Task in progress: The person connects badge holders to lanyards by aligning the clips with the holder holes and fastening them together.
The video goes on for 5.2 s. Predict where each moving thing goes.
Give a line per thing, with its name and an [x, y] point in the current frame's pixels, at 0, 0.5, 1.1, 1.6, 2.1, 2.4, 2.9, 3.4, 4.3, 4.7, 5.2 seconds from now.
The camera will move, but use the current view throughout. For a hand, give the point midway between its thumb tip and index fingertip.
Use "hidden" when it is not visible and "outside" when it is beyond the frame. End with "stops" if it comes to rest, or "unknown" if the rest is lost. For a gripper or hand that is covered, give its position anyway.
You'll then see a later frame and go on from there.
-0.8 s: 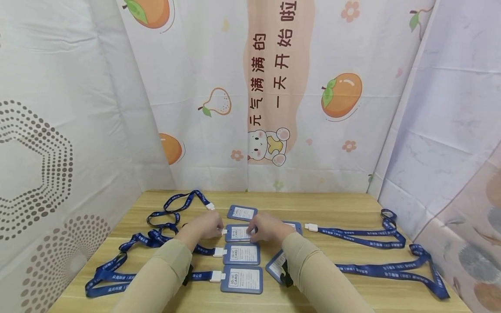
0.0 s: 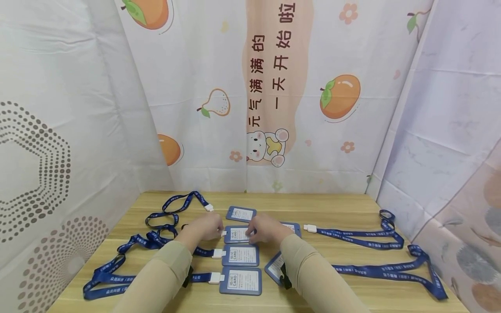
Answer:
left hand: [225, 236] [225, 237] [226, 238] [226, 239] [226, 238] [226, 237] [226, 239] [226, 238] [228, 234] [233, 224] [233, 207]
right hand: [251, 241] [251, 241] [251, 241] [252, 241] [252, 241] [252, 242] [252, 241] [251, 242] [254, 237] [256, 226] [260, 208]

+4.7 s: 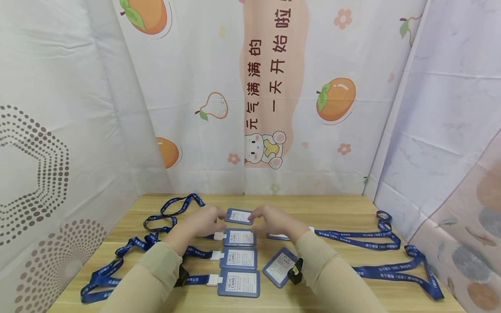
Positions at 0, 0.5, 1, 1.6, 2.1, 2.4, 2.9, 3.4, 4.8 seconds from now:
left hand: [231, 225] [231, 208] [227, 195] [216, 195] [214, 203] [214, 208] [211, 216] [208, 220] [212, 221]
right hand: [254, 228] [258, 209] [259, 195] [256, 194] [256, 201] [255, 206] [252, 212] [252, 213] [255, 184]

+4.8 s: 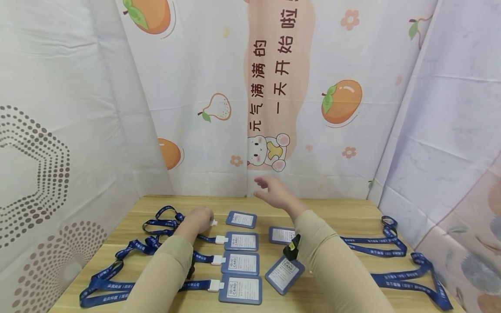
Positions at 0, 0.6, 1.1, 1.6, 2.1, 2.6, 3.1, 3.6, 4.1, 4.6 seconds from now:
left hand: [214, 224] [215, 227] [214, 227] [214, 228] [214, 228] [214, 228] [217, 227] [221, 226] [223, 227] [225, 226]
right hand: [258, 188] [252, 199] [250, 219] [251, 226] [255, 228] stops

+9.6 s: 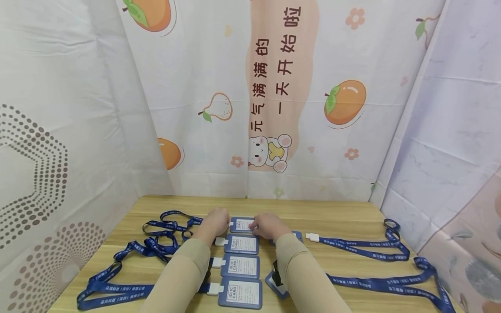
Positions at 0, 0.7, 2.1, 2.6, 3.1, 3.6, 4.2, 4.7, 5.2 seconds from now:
blue badge holder with white card: [243, 224] [244, 225] [240, 226] [240, 228] [242, 236] stops
left hand: [230, 228] [230, 229] [228, 227] [232, 219] [237, 204] [240, 195] [243, 189] [255, 200] [271, 215]
right hand: [255, 233] [256, 233] [254, 232] [256, 225] [261, 209] [278, 199] [307, 197] [322, 207] [326, 222]

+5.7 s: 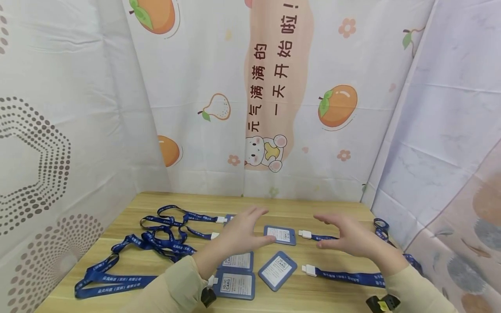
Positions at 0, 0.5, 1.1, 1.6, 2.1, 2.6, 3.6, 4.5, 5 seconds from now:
blue lanyard with white clip: [371, 279] [371, 279] [394, 276] [390, 275] [390, 276] [397, 276] stops
left hand: [277, 225] [283, 238] [282, 247] [282, 258] unknown
right hand: [320, 232] [319, 247] [316, 269] [315, 275] [318, 275] [323, 275] stops

